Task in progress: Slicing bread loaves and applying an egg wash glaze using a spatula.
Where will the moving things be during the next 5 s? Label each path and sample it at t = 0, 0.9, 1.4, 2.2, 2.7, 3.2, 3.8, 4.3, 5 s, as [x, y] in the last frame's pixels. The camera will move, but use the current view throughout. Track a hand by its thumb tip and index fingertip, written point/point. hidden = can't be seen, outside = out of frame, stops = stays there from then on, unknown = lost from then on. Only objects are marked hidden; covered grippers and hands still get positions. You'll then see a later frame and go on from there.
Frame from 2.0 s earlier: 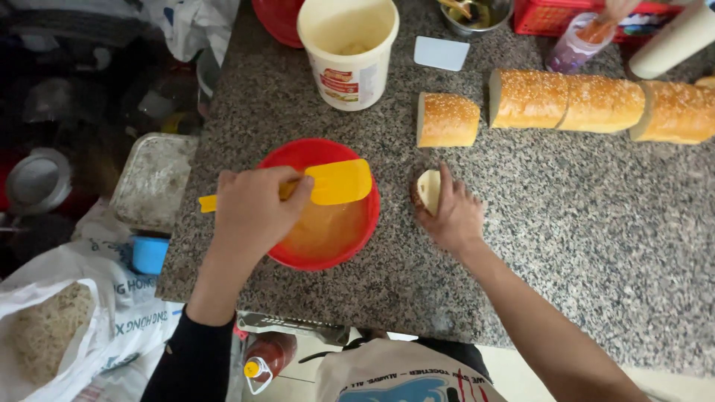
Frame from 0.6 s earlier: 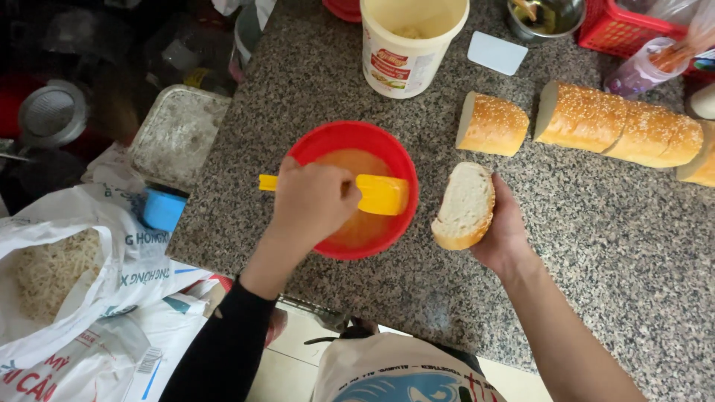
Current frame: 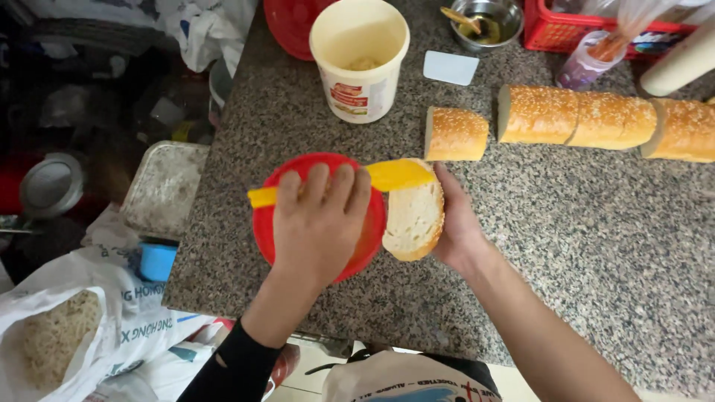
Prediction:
yellow plastic spatula: [360, 180] [359, 175] [343, 191] [315, 218] [320, 219] [311, 216] [350, 222] [385, 177] [364, 212]
sesame bread slice: [414, 212] [433, 215] [435, 212] [427, 207] [426, 209] [422, 204] [440, 187] [430, 226] [449, 204]
left hand: [353, 200]/[354, 173] [363, 174]/[347, 178] [347, 189]/[333, 189] [315, 216]/[314, 223] [320, 217]/[313, 226] [313, 215]/[308, 210] [342, 234]/[341, 217] [396, 184]/[377, 176] [377, 214]/[364, 210]
right hand: [439, 164]/[403, 168] [449, 163]/[410, 172] [452, 159]/[415, 169] [453, 178]/[414, 179] [454, 182]/[416, 181] [452, 175]/[417, 172] [465, 156]/[428, 158] [429, 177]/[396, 189] [457, 164]/[425, 173]

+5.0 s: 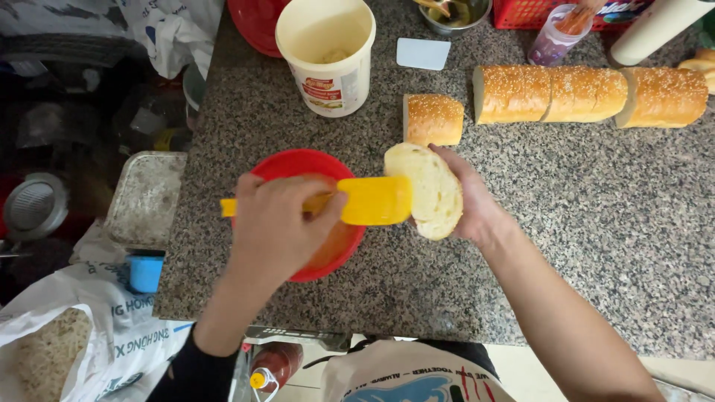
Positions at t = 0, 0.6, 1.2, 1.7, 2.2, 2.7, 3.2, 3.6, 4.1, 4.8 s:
yellow plastic spatula: [335, 202] [368, 211] [470, 211] [448, 184] [435, 181] [408, 166] [323, 149] [290, 143] [266, 154] [306, 208]
sesame bread slice: [427, 190] [450, 186] [539, 187] [524, 182] [519, 175] [512, 177] stops
sesame bread slice: [419, 119] [419, 119] [419, 119] [419, 119] [419, 119] [419, 119] [419, 119] [393, 121] [394, 130] [422, 188]
left hand: [348, 204]/[336, 200] [375, 209]/[359, 211] [477, 203]/[457, 207] [457, 179]/[440, 185] [443, 177]/[427, 186] [417, 168]/[399, 171] [332, 161]/[318, 155] [296, 152]/[287, 147] [273, 162]/[263, 155] [305, 208]/[306, 216]
right hand: [435, 149]/[403, 160] [468, 146]/[432, 150] [556, 152]/[517, 154] [536, 151]/[520, 151] [528, 146]/[530, 150] [544, 130]/[548, 133] [415, 139]/[433, 124] [374, 128]/[407, 98] [374, 129]/[418, 97] [440, 152]/[401, 160]

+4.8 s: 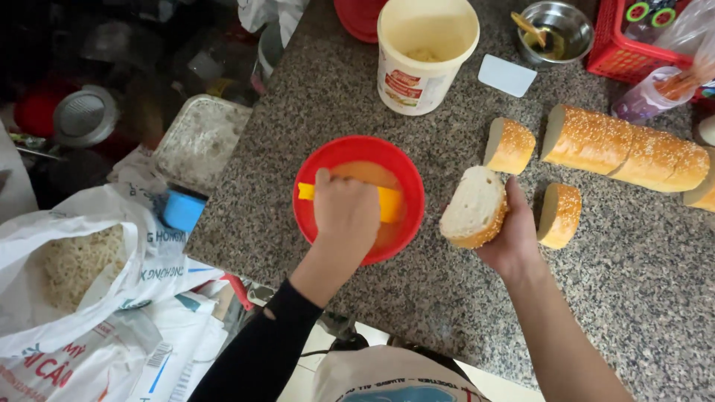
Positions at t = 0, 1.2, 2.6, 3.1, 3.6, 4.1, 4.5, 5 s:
yellow plastic spatula: [363, 201] [431, 168] [420, 174] [400, 180] [358, 205] [367, 214] [365, 216] [370, 210]
sesame bread slice: [475, 208] [463, 208] [493, 214] [497, 204] [490, 205] [483, 211] stops
left hand: [362, 201]/[361, 209] [420, 184]/[425, 162] [429, 172]/[412, 170] [407, 178]/[393, 177] [363, 207]/[358, 214] [375, 216]/[363, 225] [368, 214]/[360, 221] [369, 210]/[361, 205]
right hand: [513, 179]/[467, 176] [503, 171]/[461, 169] [530, 172]/[490, 170] [533, 167]/[489, 164] [523, 189]/[486, 178] [518, 192]/[474, 187] [516, 192]/[474, 185] [518, 184]/[479, 177]

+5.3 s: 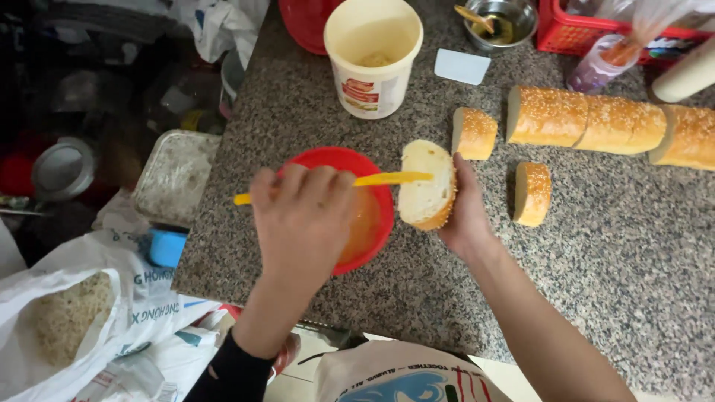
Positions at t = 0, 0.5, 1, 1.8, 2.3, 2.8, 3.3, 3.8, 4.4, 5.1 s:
yellow plastic spatula: [352, 183] [358, 196] [415, 209] [378, 211] [369, 181] [344, 191] [325, 196] [302, 210] [329, 217] [324, 184]
sesame bread slice: [427, 184] [438, 182] [431, 207] [458, 191] [460, 186] [437, 180] [426, 210] [429, 197] [432, 213] [422, 202]
left hand: [349, 198]/[346, 182] [359, 200]/[352, 188] [422, 205]/[406, 192] [384, 208]/[368, 204] [377, 183]/[360, 184] [348, 189]/[335, 189] [330, 193]/[318, 191] [312, 203]/[299, 210] [331, 217]/[325, 226] [326, 195]/[321, 184]
right hand: [458, 158]/[420, 157] [464, 151]/[428, 156] [438, 168]/[409, 178] [474, 152]/[439, 163] [481, 148]/[444, 153] [455, 166]/[454, 155] [419, 238]/[448, 181] [421, 208]/[454, 158] [460, 178]/[421, 186] [450, 166]/[415, 167]

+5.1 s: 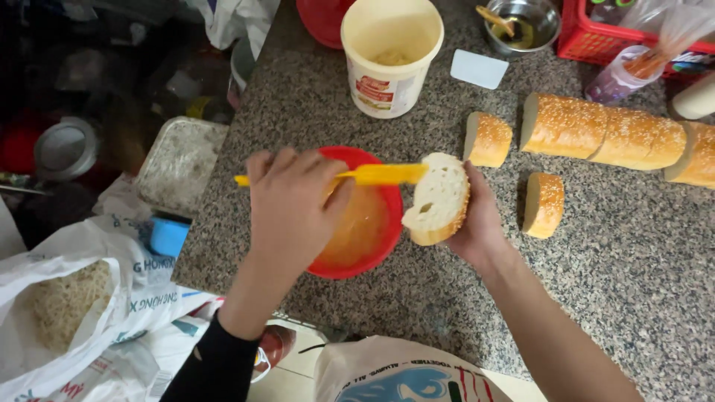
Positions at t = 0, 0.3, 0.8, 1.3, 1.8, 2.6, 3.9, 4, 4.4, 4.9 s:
yellow plastic spatula: [346, 175] [384, 175] [369, 191] [351, 144] [372, 179] [337, 209] [368, 209] [362, 196] [400, 152] [418, 192]
sesame bread slice: [438, 200] [453, 205] [465, 205] [465, 212] [454, 215] [437, 203] [506, 188] [499, 194] [474, 223] [521, 211]
left hand: [348, 187]/[343, 176] [378, 195]/[378, 169] [368, 187]/[355, 182] [362, 146]/[343, 152] [372, 172]/[356, 171] [337, 209]/[338, 214] [354, 226]/[361, 203] [356, 213]/[358, 193] [411, 169]/[396, 154] [419, 190]/[400, 187]
right hand: [470, 165]/[433, 164] [462, 164]/[423, 166] [468, 158]/[426, 160] [465, 163]/[423, 166] [461, 158]/[421, 164] [479, 177]/[440, 173] [492, 152]/[451, 147] [483, 152]/[440, 154] [450, 173]/[415, 182] [483, 157]/[438, 162]

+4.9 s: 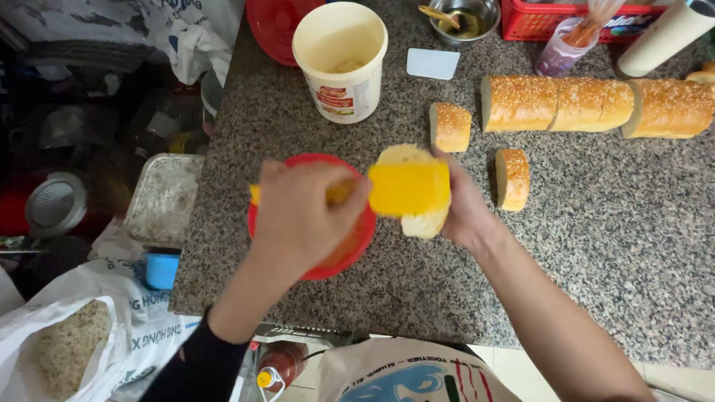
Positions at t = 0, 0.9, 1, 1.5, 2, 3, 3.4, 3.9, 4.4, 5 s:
yellow plastic spatula: [366, 190] [345, 165] [345, 166] [401, 182] [404, 184] [318, 119] [323, 102] [342, 93] [357, 84] [328, 82]
sesame bread slice: [416, 191] [461, 180] [477, 189] [515, 245] [508, 242] [489, 229] stops
tapered sesame bread slice: [450, 126] [450, 126] [450, 126] [450, 126] [450, 126] [429, 121] [397, 124] [391, 137] stops
sesame bread slice: [496, 104] [496, 104] [496, 104] [496, 104] [496, 104] [496, 104] [496, 104] [476, 95] [450, 92] [443, 85]
left hand: [366, 187]/[350, 188] [350, 167]/[336, 167] [348, 166]/[335, 168] [406, 179]/[391, 184] [411, 184]/[396, 187] [324, 132]/[312, 116] [329, 114]/[319, 102] [345, 107]/[335, 87] [359, 98]/[349, 79] [330, 98]/[321, 79]
right hand: [435, 150]/[395, 160] [486, 147]/[443, 147] [504, 156]/[462, 153] [529, 222]/[520, 221] [517, 218]/[520, 221] [413, 128]/[455, 91] [387, 131]/[424, 95] [462, 105]/[496, 91] [441, 104]/[470, 86] [432, 81]/[473, 59]

